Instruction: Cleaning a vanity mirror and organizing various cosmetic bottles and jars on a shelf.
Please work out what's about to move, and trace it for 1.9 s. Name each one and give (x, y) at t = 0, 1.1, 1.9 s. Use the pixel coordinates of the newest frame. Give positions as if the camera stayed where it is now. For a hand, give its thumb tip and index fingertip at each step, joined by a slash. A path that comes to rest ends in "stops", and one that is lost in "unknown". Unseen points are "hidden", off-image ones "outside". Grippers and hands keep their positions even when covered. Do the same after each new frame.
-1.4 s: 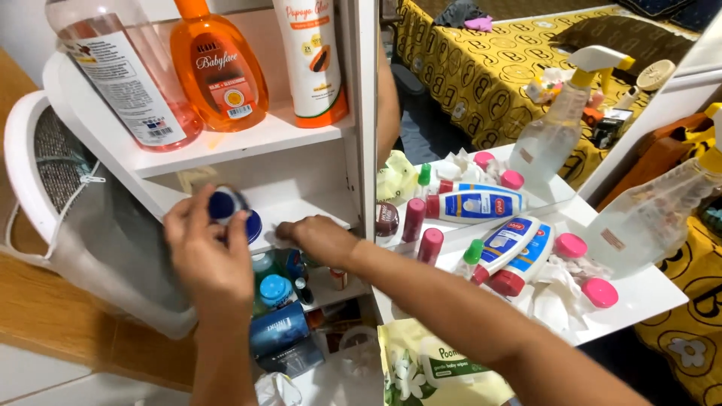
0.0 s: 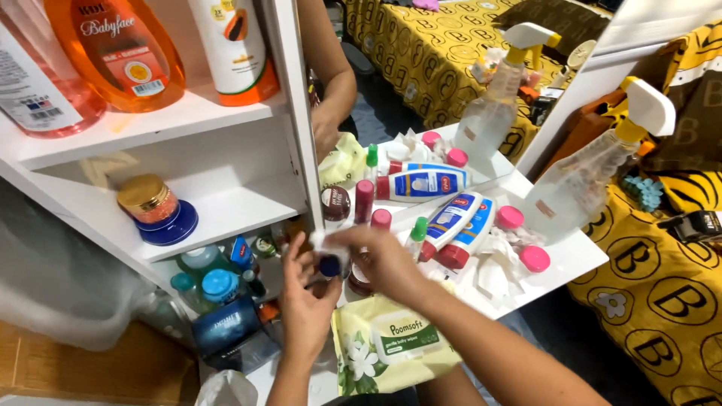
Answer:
white wet wipe: (323, 242) (322, 260) (182, 171)
left hand: (341, 281)/(303, 235) (338, 273)/(309, 240) (212, 335)/(200, 323)
right hand: (361, 249)/(340, 231) (346, 258)/(321, 252) (155, 191)/(193, 160)

